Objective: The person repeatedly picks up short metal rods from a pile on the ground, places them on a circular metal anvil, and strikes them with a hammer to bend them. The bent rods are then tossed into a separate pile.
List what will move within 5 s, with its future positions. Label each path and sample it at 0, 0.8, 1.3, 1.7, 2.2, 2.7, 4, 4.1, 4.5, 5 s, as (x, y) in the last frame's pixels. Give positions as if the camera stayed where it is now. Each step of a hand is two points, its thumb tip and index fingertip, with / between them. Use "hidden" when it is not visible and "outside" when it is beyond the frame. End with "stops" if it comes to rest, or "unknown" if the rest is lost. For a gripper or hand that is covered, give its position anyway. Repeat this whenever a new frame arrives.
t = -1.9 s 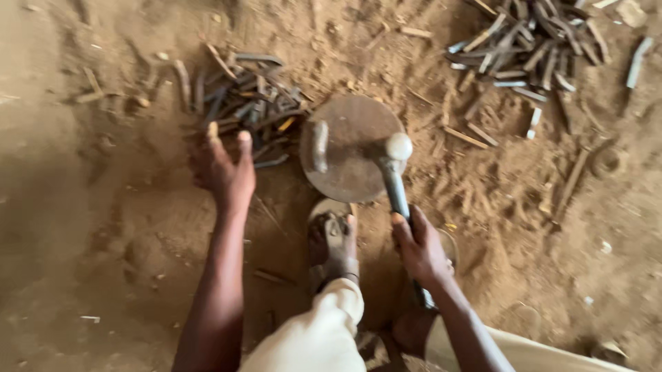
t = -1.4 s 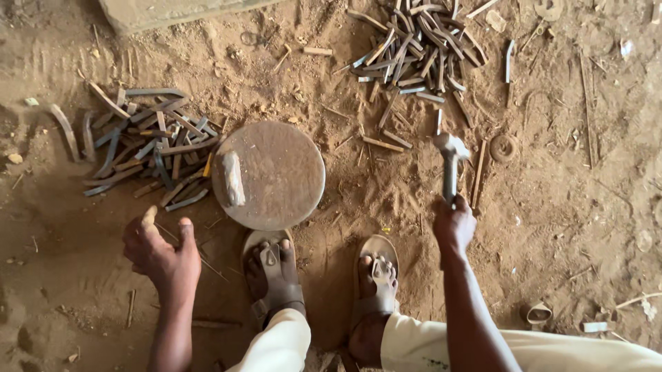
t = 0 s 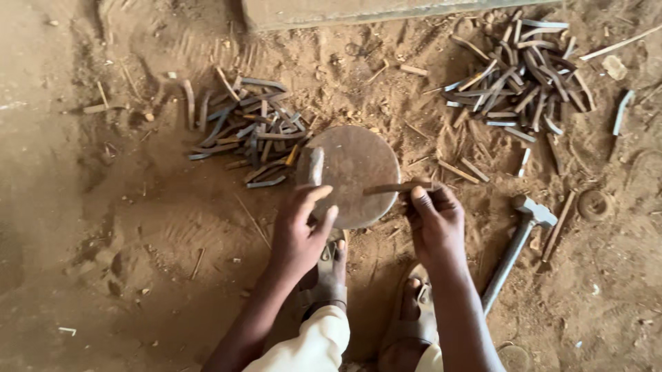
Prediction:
metal-handled hammer: (515, 246) (515, 246) (514, 244) (514, 246) (540, 235) (412, 236) (392, 245) (388, 251) (409, 250) (382, 247)
short rusty metal rod: (397, 188) (345, 215) (295, 190) (294, 179) (311, 173) (320, 176) (343, 215) (344, 213) stops
left hand: (331, 209)/(325, 190) (348, 233)/(347, 218) (294, 191)/(295, 182) (297, 178)/(277, 155) (312, 169)/(302, 171) (314, 180)/(305, 168) (330, 228)/(331, 242) (332, 228)/(332, 241) (335, 225)/(334, 238) (335, 227)/(336, 235)
right hand: (422, 189)/(421, 181) (504, 214)/(516, 208) (497, 255)/(519, 258) (493, 267)/(514, 267) (519, 242)/(516, 246) (400, 251)/(405, 242) (387, 262)/(398, 246) (382, 269)/(394, 251) (418, 273)/(420, 249) (391, 266)/(397, 246)

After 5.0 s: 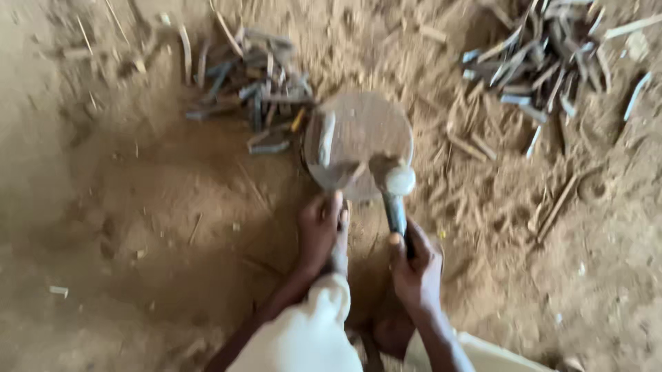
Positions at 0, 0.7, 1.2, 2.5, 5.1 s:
metal-handled hammer: (397, 219) (400, 216) (401, 214) (385, 218) (377, 202)
short rusty metal rod: (351, 180) (331, 140) (327, 134) (340, 187) hidden
left hand: (339, 197)/(339, 204) (324, 141)/(318, 135) (322, 132)/(319, 131) (336, 196)/(335, 190) (327, 124)/(318, 112)
right hand: (396, 237)/(403, 218) (396, 227)/(399, 215) (396, 227)/(397, 215) (388, 235)/(394, 213) (415, 230)/(410, 218)

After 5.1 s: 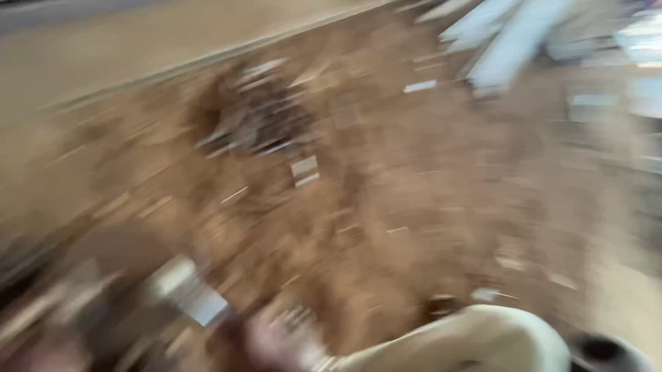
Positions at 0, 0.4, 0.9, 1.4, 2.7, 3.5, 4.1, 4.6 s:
metal-handled hammer: (205, 305) (223, 299) (182, 299) (176, 299) (194, 301) (227, 282) (215, 292) (213, 293)
short rusty metal rod: hidden (96, 290) (91, 292) (87, 295) (92, 297) (100, 290) (96, 300) (142, 320)
left hand: (80, 278)/(57, 274) (93, 298)/(76, 297) (92, 295)/(69, 297) (93, 299)/(73, 300) (89, 310)/(77, 299) (89, 300)/(63, 300) (87, 308)/(73, 317) (148, 338)/(156, 352)
right hand: (254, 303)/(248, 294) (228, 315)/(226, 298) (190, 317)/(193, 293) (194, 316)/(194, 295) (199, 316)/(204, 297) (231, 305)/(220, 287) (222, 309)/(223, 293) (217, 309)/(220, 293)

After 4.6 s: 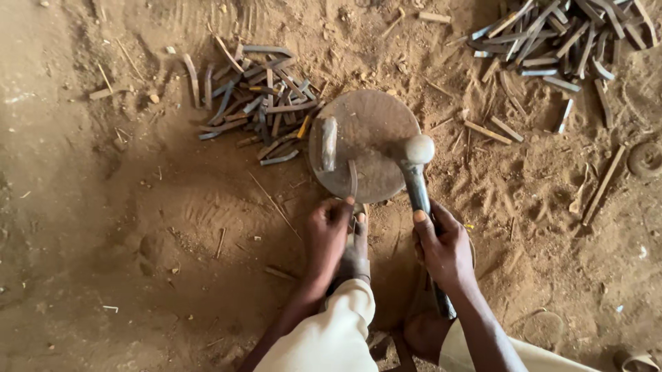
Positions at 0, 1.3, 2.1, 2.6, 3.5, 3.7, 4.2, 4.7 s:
metal-handled hammer: (419, 198) (424, 181) (540, 208) stops
short rusty metal rod: (353, 186) (294, 74) stops
curved rusty metal rod: hidden hidden hidden (598, 56) (370, 184) (367, 191) (372, 163) (376, 162)
left hand: (351, 203)/(351, 216) (310, 210)/(298, 199) (286, 217)/(279, 210) (262, 221)/(256, 213) (342, 206)/(345, 204) (352, 216)/(344, 215) (359, 184)/(347, 176) (360, 179)/(351, 171)
right hand: (416, 214)/(418, 201) (422, 209)/(436, 189) (570, 122)/(577, 118) (572, 75)/(577, 75) (351, 215)/(342, 195) (354, 224)/(348, 200) (511, 192)/(518, 178) (523, 203)/(550, 201)

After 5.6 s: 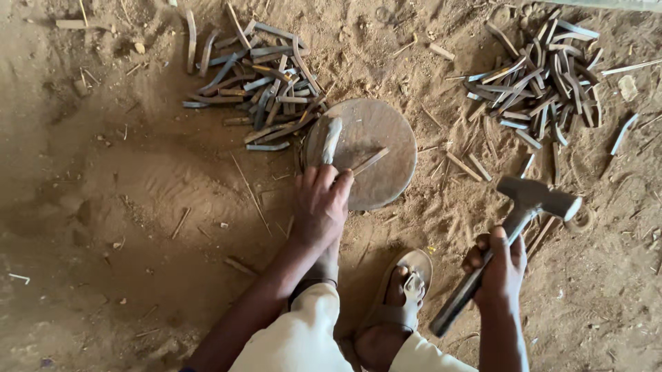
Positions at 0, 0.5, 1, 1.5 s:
metal-handled hammer: (507, 236) (423, 200) (423, 201) (414, 217)
curved rusty metal rod: (367, 163) (370, 162) (370, 162) (355, 174)
left hand: (346, 185)/(347, 173) (346, 181)/(351, 171) (344, 185)/(352, 170) (344, 197)/(341, 185)
right hand: (493, 231)/(494, 230) (412, 207)/(412, 202) (410, 203)/(403, 204) (400, 217)/(398, 227)

